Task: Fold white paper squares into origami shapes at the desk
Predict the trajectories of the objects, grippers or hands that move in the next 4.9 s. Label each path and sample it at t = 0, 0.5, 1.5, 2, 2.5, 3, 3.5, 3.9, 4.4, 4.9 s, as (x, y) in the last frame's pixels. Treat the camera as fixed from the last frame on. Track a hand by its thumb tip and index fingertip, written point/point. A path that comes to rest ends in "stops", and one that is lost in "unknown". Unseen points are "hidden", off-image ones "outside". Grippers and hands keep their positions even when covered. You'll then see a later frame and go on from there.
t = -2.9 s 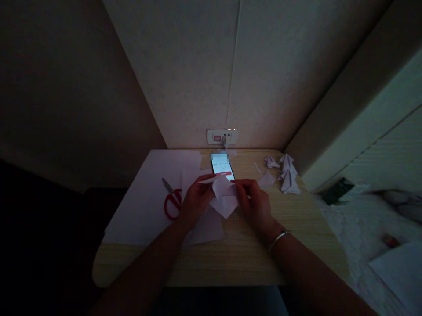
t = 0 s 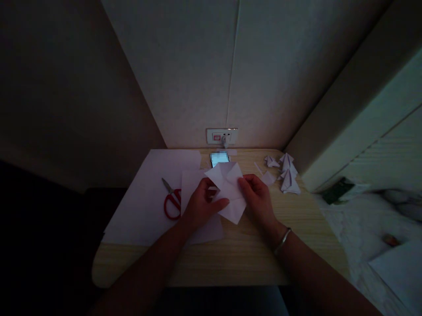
white origami paper square: (228, 190) (221, 187) (229, 205) (225, 194) (221, 196) (219, 204) (217, 190) (221, 192) (228, 193) (225, 187)
left hand: (227, 199)/(220, 182) (210, 180)/(210, 179) (225, 200)/(225, 191) (219, 191)/(216, 183) (215, 189)/(213, 178) (217, 189)/(214, 176) (218, 189)/(215, 177) (220, 197)/(216, 172) (225, 199)/(223, 182) (226, 198)/(226, 182)
right hand: (239, 179)/(239, 183) (238, 181)/(233, 181) (233, 192)/(234, 190) (236, 185)/(231, 177) (233, 187)/(228, 176) (229, 192)/(225, 188) (231, 190)/(227, 181) (236, 184)/(236, 186) (237, 183)/(247, 181) (225, 196)/(232, 185)

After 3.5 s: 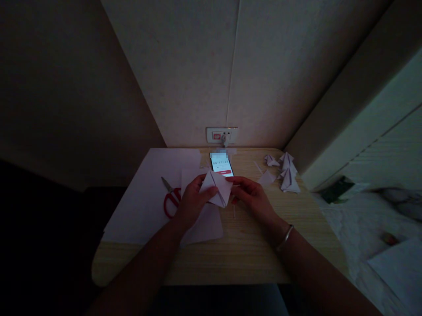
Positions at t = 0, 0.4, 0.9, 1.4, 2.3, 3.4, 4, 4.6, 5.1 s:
white origami paper square: (217, 189) (221, 191) (228, 192) (224, 187) (224, 192) (220, 199) (223, 178) (217, 183) (219, 180)
left hand: (218, 188)/(215, 177) (220, 196)/(216, 171) (225, 198)/(222, 181) (226, 197)/(226, 181) (214, 188)/(216, 184) (216, 188)/(214, 182) (220, 189)/(214, 176) (217, 187)/(217, 182) (217, 185)/(222, 181)
right hand: (231, 189)/(227, 180) (235, 183)/(236, 185) (237, 182)/(247, 180) (225, 195)/(231, 184) (236, 189)/(235, 179) (230, 195)/(227, 197) (234, 186)/(233, 181) (229, 201)/(221, 191) (231, 186)/(234, 188)

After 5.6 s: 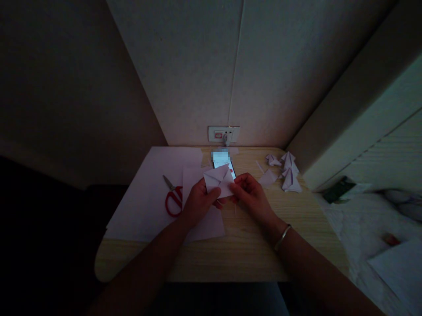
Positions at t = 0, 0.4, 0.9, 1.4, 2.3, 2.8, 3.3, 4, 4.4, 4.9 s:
white origami paper square: (220, 181) (219, 185) (222, 182) (218, 180) (220, 177) (219, 177) (218, 177) (227, 174) (228, 179) (221, 182)
right hand: (232, 185)/(235, 184) (230, 187)/(233, 184) (231, 186)/(234, 186) (229, 192)/(226, 187) (228, 194)/(222, 184) (229, 189)/(227, 182) (232, 187)/(235, 179) (232, 184)/(234, 189) (231, 185)/(230, 191) (226, 190)/(231, 197)

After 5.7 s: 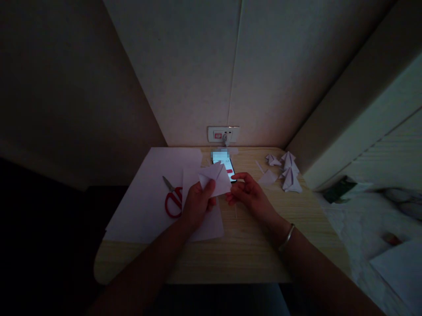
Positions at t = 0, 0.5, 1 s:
white origami paper square: (216, 179) (226, 204) (221, 188)
left hand: (216, 182)/(215, 192) (218, 192)/(220, 181) (213, 190)/(215, 178)

